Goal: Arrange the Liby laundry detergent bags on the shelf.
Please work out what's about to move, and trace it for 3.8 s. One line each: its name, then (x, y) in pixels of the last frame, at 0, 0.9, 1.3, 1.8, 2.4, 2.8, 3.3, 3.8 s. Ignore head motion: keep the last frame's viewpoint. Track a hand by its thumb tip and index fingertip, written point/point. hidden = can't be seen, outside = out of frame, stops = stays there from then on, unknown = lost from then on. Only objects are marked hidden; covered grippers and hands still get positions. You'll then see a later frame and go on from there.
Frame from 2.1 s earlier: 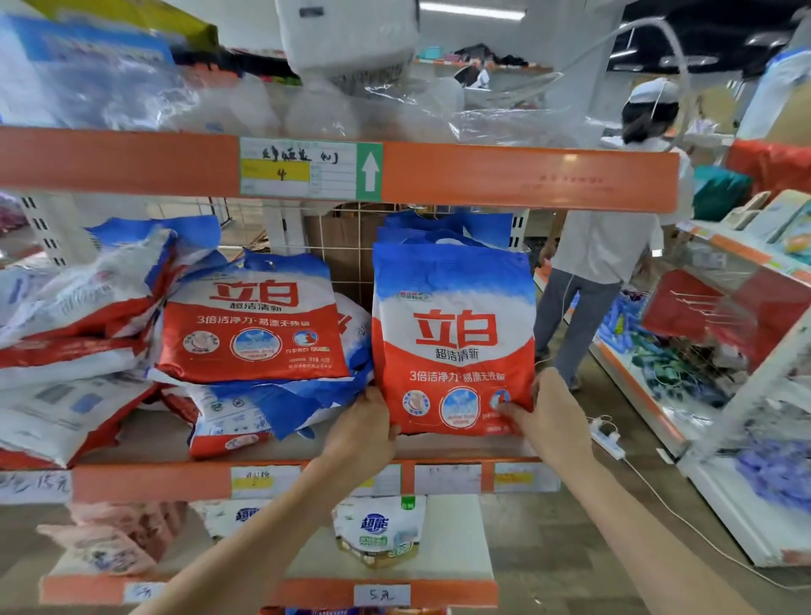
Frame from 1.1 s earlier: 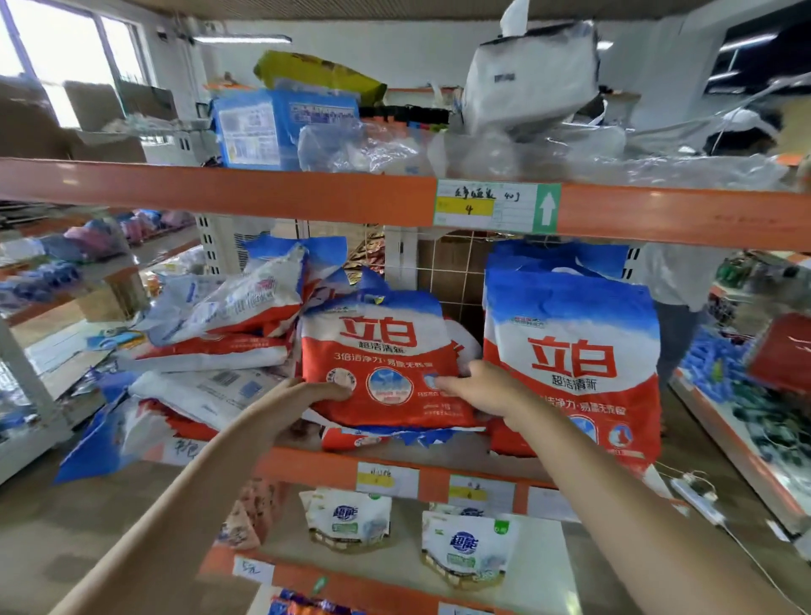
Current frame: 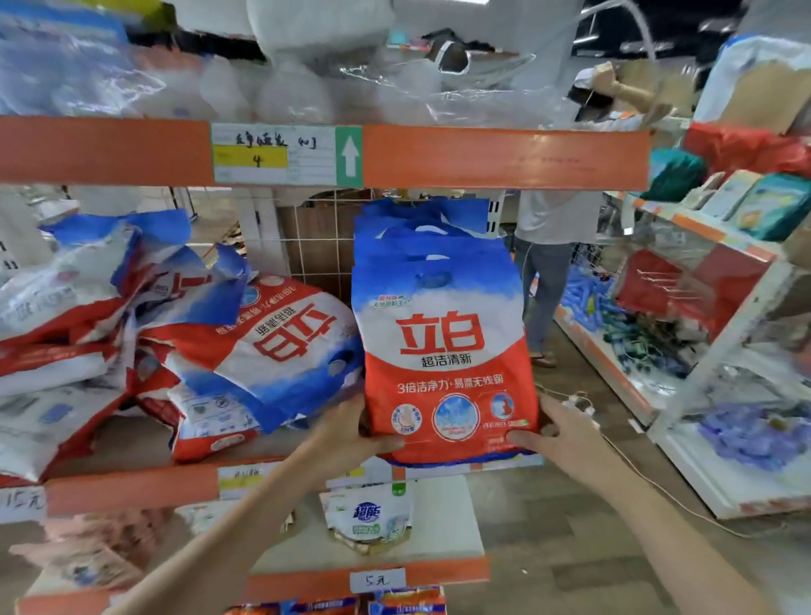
red, white and blue Liby detergent bag: (444, 355) (442, 337) (443, 342) stops
red, white and blue Liby detergent bag: (276, 345) (276, 345) (276, 345) (276, 345) (242, 322) (239, 306) (161, 323) outside
left hand: (417, 441)/(391, 392) (400, 413)/(378, 369) (357, 418)/(355, 413) (213, 338)/(214, 351) (220, 344)/(228, 322) (175, 300)/(172, 310) (74, 291)/(99, 290) outside
right hand: (504, 436)/(509, 406) (489, 409)/(495, 376) (474, 371)/(490, 353) (300, 399)/(285, 364) (276, 319)/(289, 311) (180, 346)/(231, 317) (188, 320)/(192, 312) (94, 287)/(116, 268)

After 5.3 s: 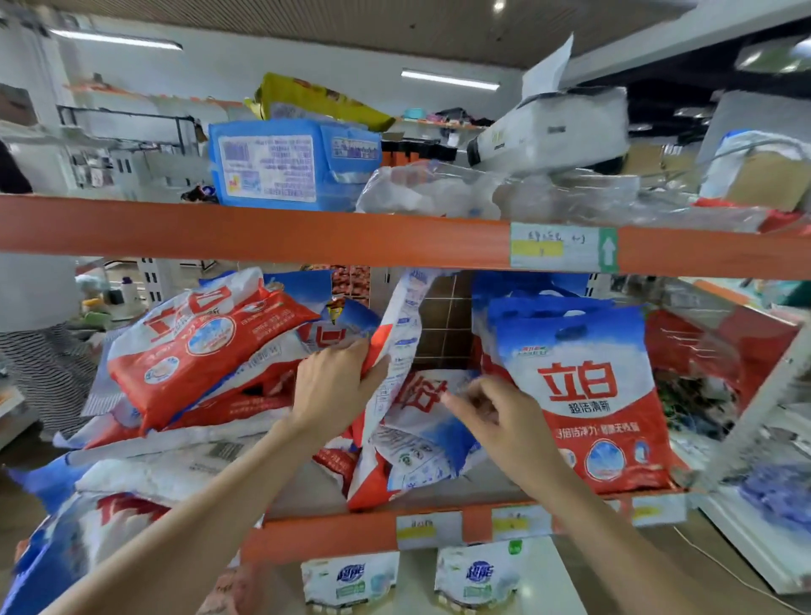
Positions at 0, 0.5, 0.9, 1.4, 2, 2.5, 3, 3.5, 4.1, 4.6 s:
red, white and blue Liby detergent bag: (393, 355) (456, 380) (298, 325) (205, 310) (199, 322) (199, 322) (199, 322) (202, 313) (155, 366) (155, 366)
red, white and blue Liby detergent bag: (428, 393) (428, 393) (428, 393) (428, 393) (428, 393) (411, 386) (448, 372) (428, 334) (214, 317) (193, 304)
left hand: (389, 352)/(358, 370) (374, 351)/(366, 349) (240, 320)/(242, 312) (202, 341)/(118, 340) (335, 421)/(355, 388) (370, 390)/(355, 367) (405, 425)/(415, 407) (213, 359)/(219, 316) (72, 292)/(108, 302) (148, 314)/(105, 303)
right hand: (439, 398)/(457, 404) (460, 397)/(463, 379) (360, 327)/(358, 322) (296, 316)/(299, 329) (400, 452)/(400, 424) (443, 376)/(454, 364) (416, 397)/(413, 392) (414, 387)/(421, 371) (260, 322)/(253, 308) (215, 323)/(236, 301)

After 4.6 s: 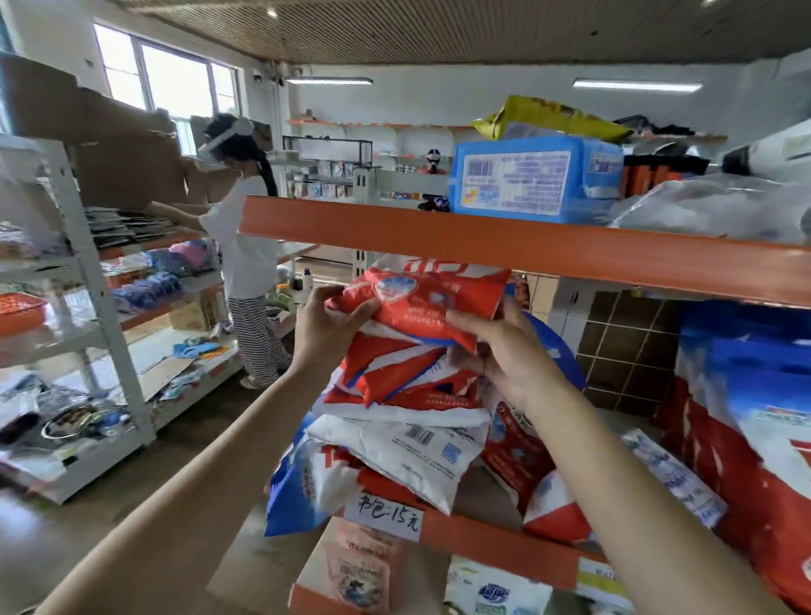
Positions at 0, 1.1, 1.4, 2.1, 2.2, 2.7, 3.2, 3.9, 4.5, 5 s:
red, white and blue Liby detergent bag: (634, 488) (634, 488) (656, 492) (645, 439) (652, 443) (666, 435) (656, 444) (703, 432) outside outside
left hand: (383, 302)/(349, 288) (563, 446)/(558, 459) (587, 462)/(576, 455) (545, 382)/(562, 389) (544, 380)/(558, 387) (542, 345)/(537, 381) (554, 374)/(543, 370) (600, 424)/(582, 403) (793, 460)/(757, 449) (715, 481)/(688, 460)
right hand: (445, 318)/(459, 300) (679, 466)/(707, 491) (640, 476)/(654, 472) (679, 433)/(689, 400) (664, 439)/(680, 414) (719, 386)/(692, 418) (673, 470)/(678, 470) (747, 457)/(754, 448) outside outside

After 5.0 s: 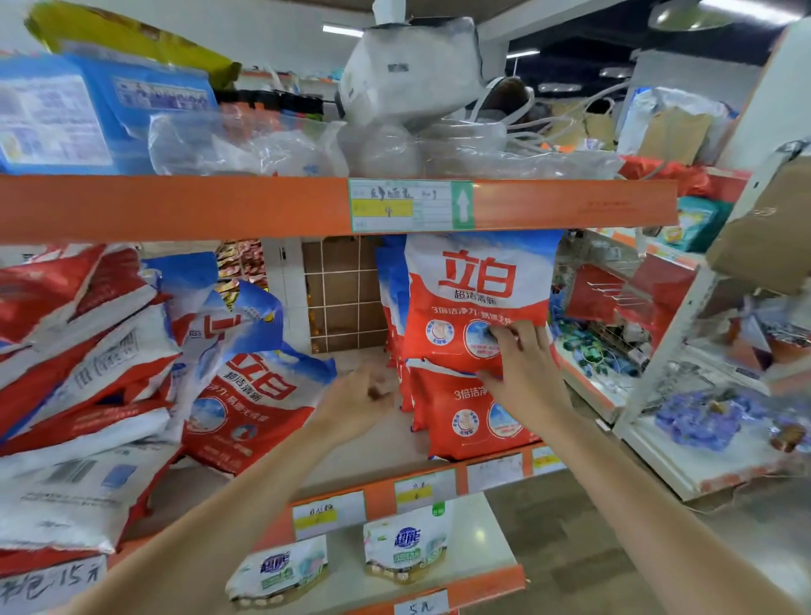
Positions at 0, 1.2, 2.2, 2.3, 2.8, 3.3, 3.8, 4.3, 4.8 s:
red, white and blue Liby detergent bag: (82, 317) (82, 317) (82, 317) (82, 317) (82, 317) (82, 317) (82, 317) (82, 317) (9, 321)
red, white and blue Liby detergent bag: (479, 298) (477, 308) (477, 308) (477, 308) (477, 308) (499, 317) (419, 349) (308, 325) (196, 345)
red, white and blue Liby detergent bag: (251, 403) (313, 415) (319, 315) (321, 317) (314, 316) (314, 316) (314, 316) hidden hidden
left hand: (396, 390)/(384, 378) (267, 403)/(262, 399) (295, 347)/(292, 343) (300, 339)/(297, 339) (360, 326)/(363, 318) (462, 339)/(444, 338) (358, 377)/(358, 380) (277, 367)/(263, 358) outside
right hand: (479, 366)/(494, 323) (340, 432)/(352, 425) (355, 347)/(376, 318) (348, 355)/(374, 321) (388, 390)/(373, 382) (530, 356)/(563, 351) (477, 347)/(478, 354) (357, 350)/(379, 327) (213, 351)/(218, 334)

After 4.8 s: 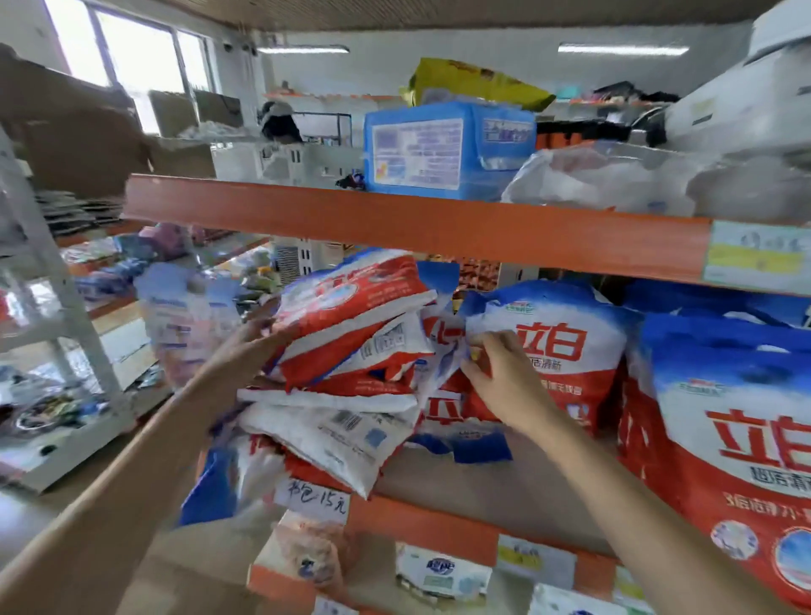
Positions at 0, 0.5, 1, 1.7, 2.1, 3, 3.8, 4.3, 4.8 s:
red, white and blue Liby detergent bag: (348, 340) (348, 340) (348, 340) (348, 340) (348, 340) (340, 320) (408, 418) (569, 401) (571, 401)
red, white and blue Liby detergent bag: (345, 298) (350, 295) (329, 297) (459, 385) (565, 378) (574, 380) stops
red, white and blue Liby detergent bag: (380, 349) (380, 349) (380, 349) (380, 349) (380, 349) (380, 349) (380, 349) (380, 349) (351, 336)
left hand: (308, 310)/(289, 322) (306, 322)/(281, 312) (304, 325)/(285, 313) (400, 444)/(401, 396) (497, 408)/(490, 396) (322, 371)/(319, 339) (352, 369)/(331, 366) (494, 430)/(474, 385) (376, 363)/(380, 347)
right hand: (463, 358)/(465, 342) (412, 351)/(419, 337) (397, 273)/(402, 299) (507, 489)/(515, 446) (568, 453)/(615, 424) (432, 347)/(435, 359) (494, 394)/(491, 373) (670, 435)/(686, 425) (474, 420)/(468, 413)

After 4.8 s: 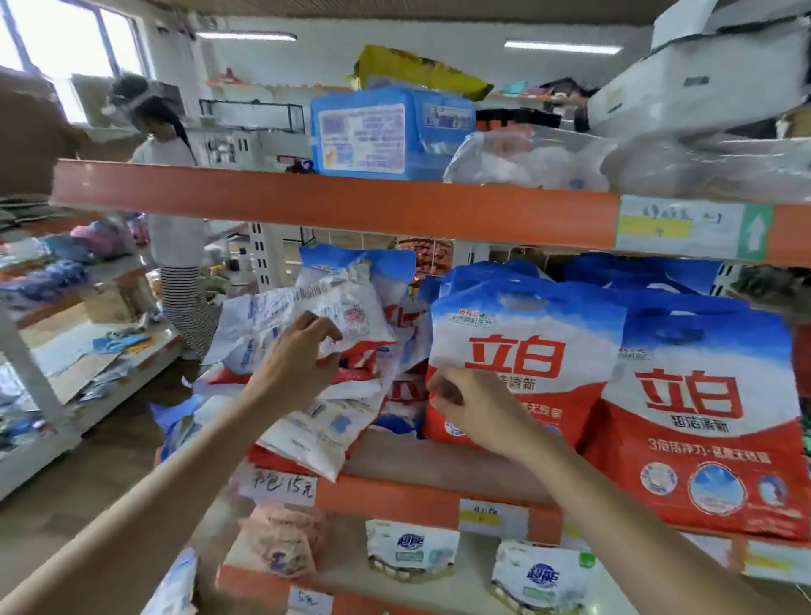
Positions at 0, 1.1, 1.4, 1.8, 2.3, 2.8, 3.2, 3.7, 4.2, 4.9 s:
red, white and blue Liby detergent bag: (310, 323) (308, 293) (424, 321) (539, 394) (507, 392) stops
red, white and blue Liby detergent bag: (367, 266) (367, 266) (367, 266) (367, 266) (367, 266) (367, 266) (339, 307) (290, 304) (333, 362) (487, 418)
left hand: (337, 348)/(340, 332) (293, 335)/(276, 321) (383, 384)/(379, 345) (483, 402)/(457, 391) (440, 399)/(420, 389) (276, 361)/(275, 349) (276, 318)/(268, 327) (273, 325)/(273, 314) (288, 441)/(291, 397) (447, 482)/(417, 435)
right hand: (433, 395)/(427, 389) (355, 307)/(376, 322) (504, 362)/(495, 375) (596, 441)/(613, 428) (560, 424)/(585, 401) (381, 398)/(381, 396) (333, 391)/(327, 373) (351, 355)/(370, 354) (377, 444)/(394, 398) (548, 501)/(564, 458)

